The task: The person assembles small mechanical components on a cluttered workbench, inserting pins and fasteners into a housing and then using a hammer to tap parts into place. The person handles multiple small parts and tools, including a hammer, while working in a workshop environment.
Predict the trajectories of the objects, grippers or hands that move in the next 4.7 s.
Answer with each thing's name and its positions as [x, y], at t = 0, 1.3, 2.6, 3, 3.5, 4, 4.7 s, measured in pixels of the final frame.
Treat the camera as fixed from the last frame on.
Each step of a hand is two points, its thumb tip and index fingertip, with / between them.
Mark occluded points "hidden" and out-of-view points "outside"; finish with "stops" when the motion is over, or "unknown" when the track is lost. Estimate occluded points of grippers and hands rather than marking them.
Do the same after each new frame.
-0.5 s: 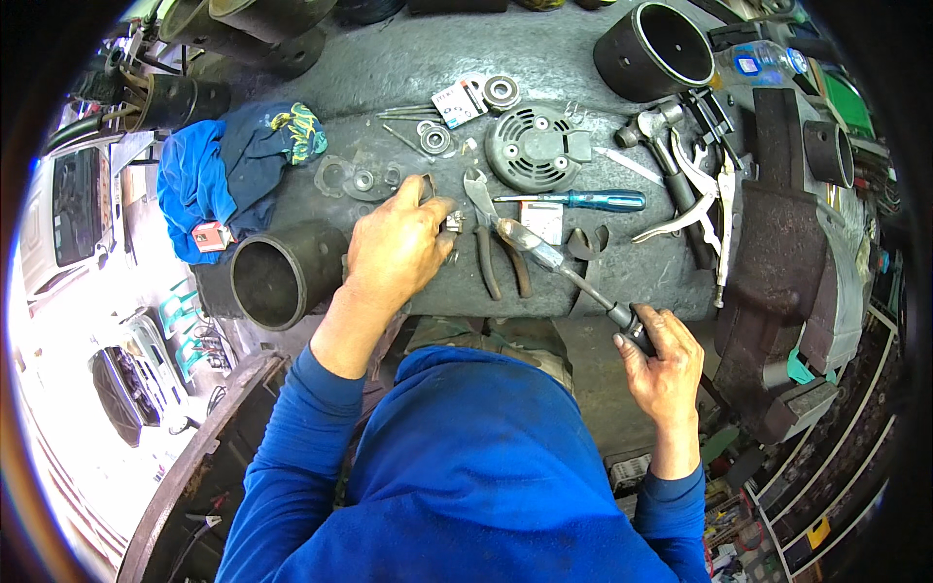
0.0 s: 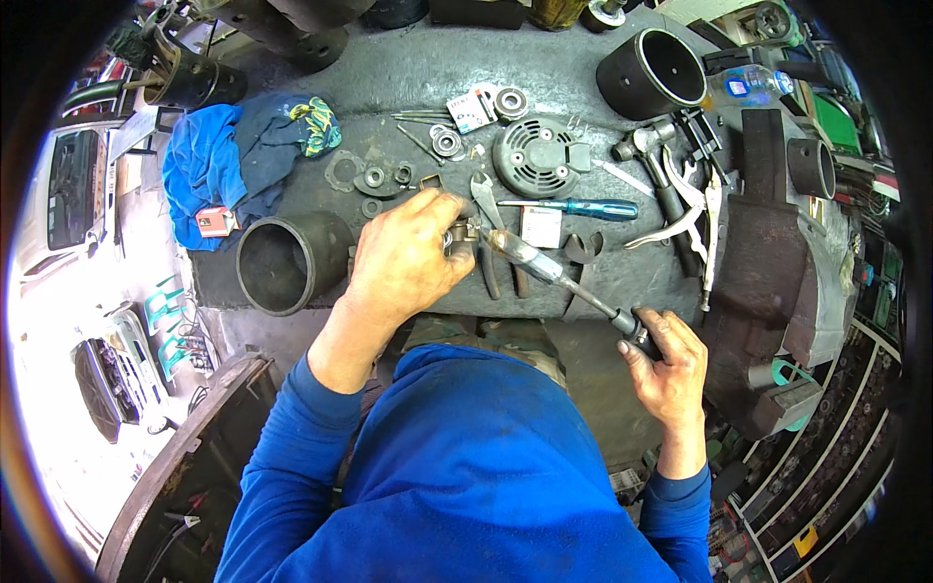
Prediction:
large soldering iron with black handle: [574, 287] [612, 312] [650, 315] [625, 289] [601, 283] [600, 284] [596, 293]
small alternator brush holder: [464, 233] [475, 266] [485, 255] [462, 237] [454, 206] [455, 215] [461, 214]
left hand: [456, 250]/[457, 213] [470, 283]/[476, 246] [478, 275]/[485, 236] [466, 249]/[457, 220] [468, 218]/[437, 186] [450, 240]/[447, 193] [446, 256]/[476, 230]
right hand: [620, 349]/[639, 314] [676, 379]/[694, 343] [690, 395]/[722, 361] [651, 359]/[676, 332] [629, 344]/[649, 319] [627, 345]/[646, 321] [614, 357]/[636, 334]

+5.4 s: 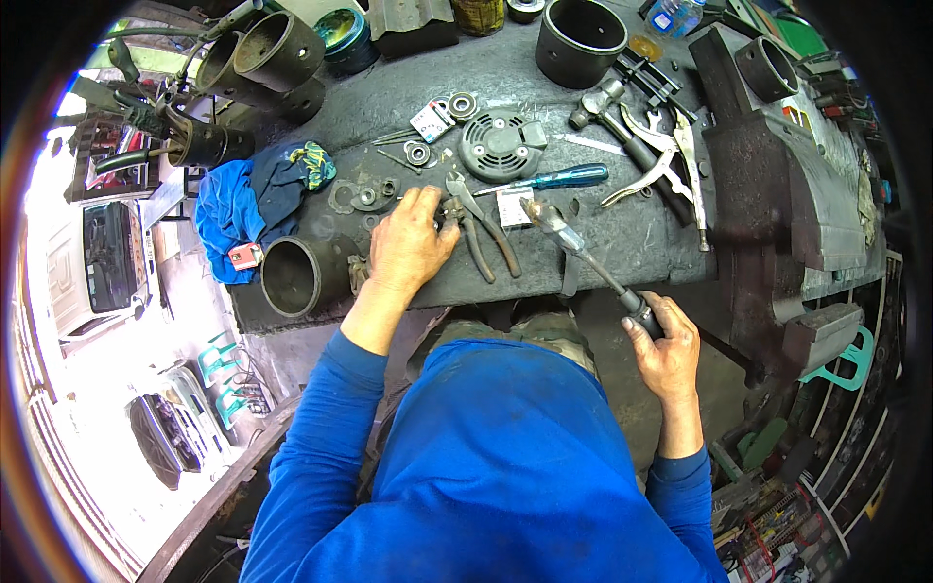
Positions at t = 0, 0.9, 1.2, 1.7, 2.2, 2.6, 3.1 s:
large soldering iron with black handle: [595, 265] [585, 265] [587, 251] [605, 247] [622, 254] [612, 230] [582, 228]
thin piece of solder wire: hidden hidden [388, 162] [406, 121] [425, 85] [440, 59] [456, 247]
left hand: [451, 228]/[435, 197] [449, 251]/[434, 210] [391, 174]/[379, 149] outside outside [420, 65]/[412, 68] [448, 262]/[436, 251]
right hand: [625, 322]/[642, 296] [616, 318]/[634, 290] [617, 303]/[635, 277] [631, 307]/[650, 283] [645, 314]/[663, 294] [641, 287]/[660, 264] [636, 269]/[642, 236]

